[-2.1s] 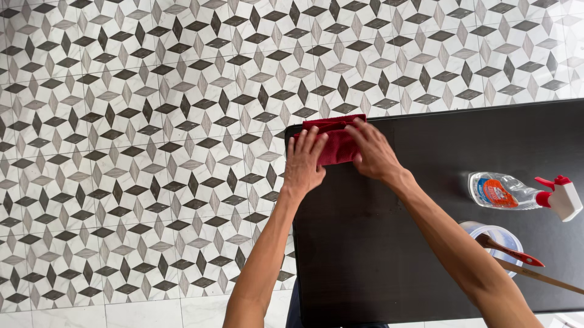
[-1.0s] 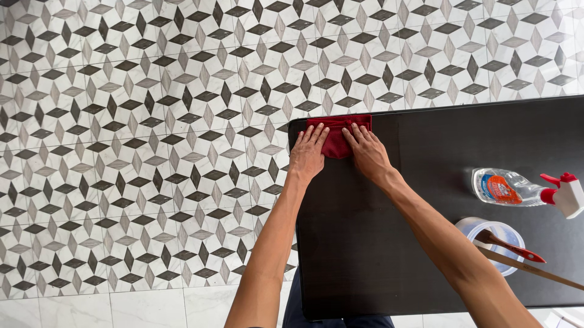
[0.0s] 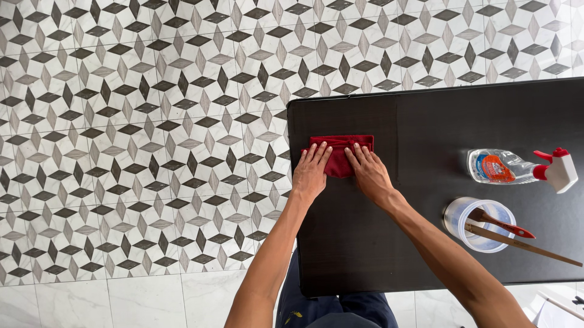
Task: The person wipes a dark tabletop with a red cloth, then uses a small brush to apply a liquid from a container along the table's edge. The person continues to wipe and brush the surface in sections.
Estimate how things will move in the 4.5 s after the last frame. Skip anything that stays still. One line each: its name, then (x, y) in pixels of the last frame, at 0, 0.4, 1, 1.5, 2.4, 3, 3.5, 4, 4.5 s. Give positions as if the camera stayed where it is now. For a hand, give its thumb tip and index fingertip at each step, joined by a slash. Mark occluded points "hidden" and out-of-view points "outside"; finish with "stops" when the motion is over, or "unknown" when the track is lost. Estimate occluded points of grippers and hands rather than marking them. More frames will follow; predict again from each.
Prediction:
red cloth: (340, 154) (344, 171) (342, 174) (328, 128) (324, 120) (322, 117) (320, 129) (319, 142) (321, 159)
left hand: (324, 173)/(330, 146) (328, 190)/(334, 162) (321, 184)/(326, 173) (299, 118)/(289, 112) (307, 138)/(311, 100) (307, 137)/(308, 105) (303, 145)/(307, 118) (301, 156)/(307, 132) (301, 171)/(309, 148)
right hand: (359, 170)/(349, 148) (362, 186)/(353, 164) (367, 180)/(361, 171) (351, 116)/(355, 113) (344, 138)/(335, 100) (346, 127)/(334, 102) (342, 141)/(333, 116) (343, 154)/(333, 131) (347, 172)/(335, 148)

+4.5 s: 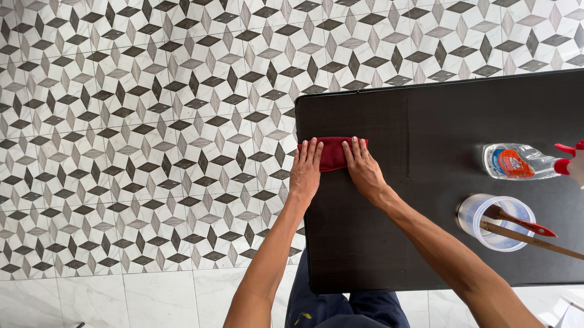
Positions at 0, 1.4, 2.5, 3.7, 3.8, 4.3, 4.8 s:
red cloth: (333, 153) (347, 166) (352, 106) (348, 123) (349, 126) (350, 141) (351, 149)
left hand: (312, 165)/(321, 142) (327, 170)/(324, 158) (334, 132)/(339, 98) (322, 137)/(337, 116) (323, 139)/(338, 118) (324, 154)/(339, 132) (327, 162)/(339, 141)
right hand: (359, 166)/(347, 142) (370, 170)/(365, 159) (376, 122)/(369, 93) (376, 135)/(364, 114) (375, 138)/(365, 116) (379, 153)/(366, 132) (379, 160)/(367, 139)

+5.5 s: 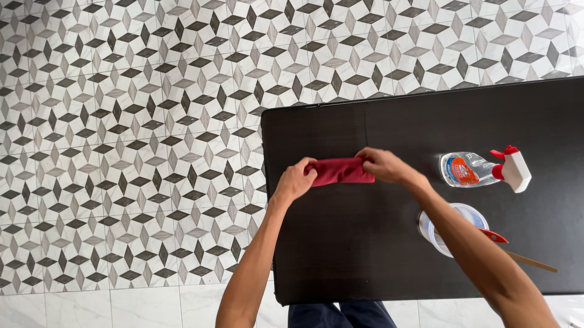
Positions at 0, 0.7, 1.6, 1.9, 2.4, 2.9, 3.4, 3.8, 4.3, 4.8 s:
red cloth: (339, 170) (337, 118) (336, 119) (337, 124) (342, 140) (351, 157) (357, 180) (359, 194) (359, 199) (359, 199)
left hand: (313, 170)/(314, 163) (311, 113)/(300, 106) (315, 132)/(324, 110) (316, 136)/(326, 116) (322, 152)/(331, 131) (329, 170)/(339, 148) (335, 193)/(344, 171) (338, 207)/(347, 185) (339, 211)/(347, 190) (340, 211)/(346, 190)
right hand: (365, 164)/(358, 158) (364, 100)/(371, 98) (359, 124)/(350, 106) (361, 129)/(351, 111) (367, 147)/(357, 128) (377, 167)/(365, 147) (383, 191)/(372, 170) (384, 204)/(375, 184) (383, 208)/(374, 189) (384, 209)/(373, 190)

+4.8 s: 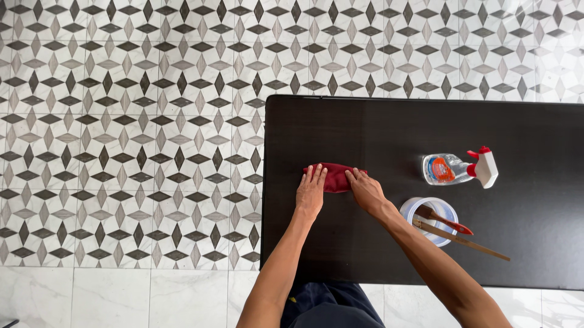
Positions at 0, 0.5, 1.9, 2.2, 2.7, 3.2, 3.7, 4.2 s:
red cloth: (335, 177) (341, 157) (339, 122) (338, 120) (336, 131) (336, 138) (338, 143) (339, 150)
left hand: (317, 187)/(324, 168) (317, 156)/(316, 148) (321, 136)/(327, 109) (319, 132)/(326, 112) (317, 142)/(324, 122) (317, 149)/(324, 130) (318, 153)/(325, 133) (320, 161)/(326, 141)
right hand: (357, 187)/(349, 169) (365, 153)/(361, 145) (363, 129)/(355, 110) (361, 130)/(355, 111) (358, 141)/(353, 123) (359, 147)/(353, 130) (360, 152)/(353, 135) (362, 161)/(356, 143)

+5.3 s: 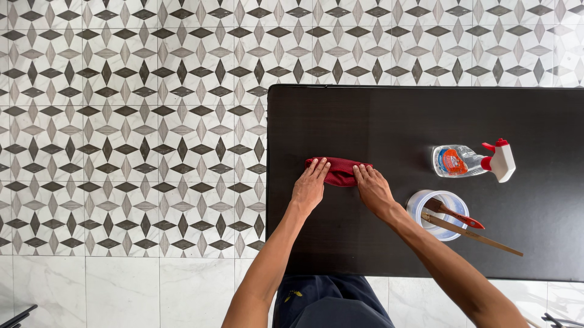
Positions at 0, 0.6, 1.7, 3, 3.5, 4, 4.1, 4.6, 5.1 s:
red cloth: (339, 171) (347, 155) (337, 113) (331, 111) (330, 119) (329, 130) (330, 133) (330, 148) (330, 158)
left hand: (322, 180)/(328, 162) (324, 148)/(320, 143) (323, 138)/(330, 110) (312, 125)/(324, 101) (311, 133)/(324, 109) (311, 145)/(324, 120) (311, 148)/(323, 124) (311, 162)/(324, 138) (311, 173)/(324, 148)
right hand: (363, 183)/(357, 165) (370, 150)/(366, 149) (356, 138)/(348, 110) (344, 124)/(340, 101) (344, 132)/(340, 110) (343, 144)/(339, 121) (344, 147)/(340, 125) (345, 160)/(341, 139) (344, 171)/(341, 149)

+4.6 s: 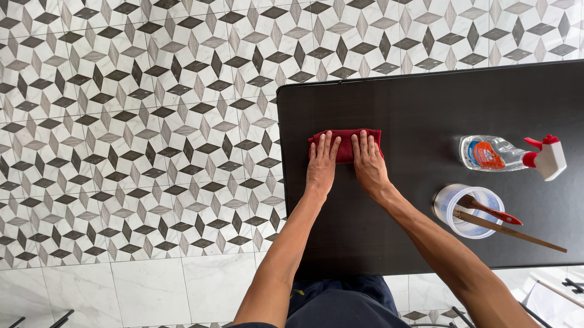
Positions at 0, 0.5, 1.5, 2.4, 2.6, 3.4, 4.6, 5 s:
red cloth: (345, 145) (345, 157) (343, 135) (329, 91) (327, 93) (324, 93) (329, 133) (331, 147)
left hand: (326, 161)/(338, 136) (326, 173)/(338, 147) (317, 134)/(316, 119) (312, 104)/(317, 74) (309, 120)/(319, 82) (305, 107)/(314, 82) (310, 146)/(320, 123) (314, 160)/(322, 138)
right hand: (361, 157)/(356, 135) (361, 168)/(357, 147) (371, 131)/(364, 124) (353, 100)/(342, 74) (355, 114)/(341, 82) (344, 101)/(334, 80) (352, 144)/(340, 123) (354, 159)/(342, 137)

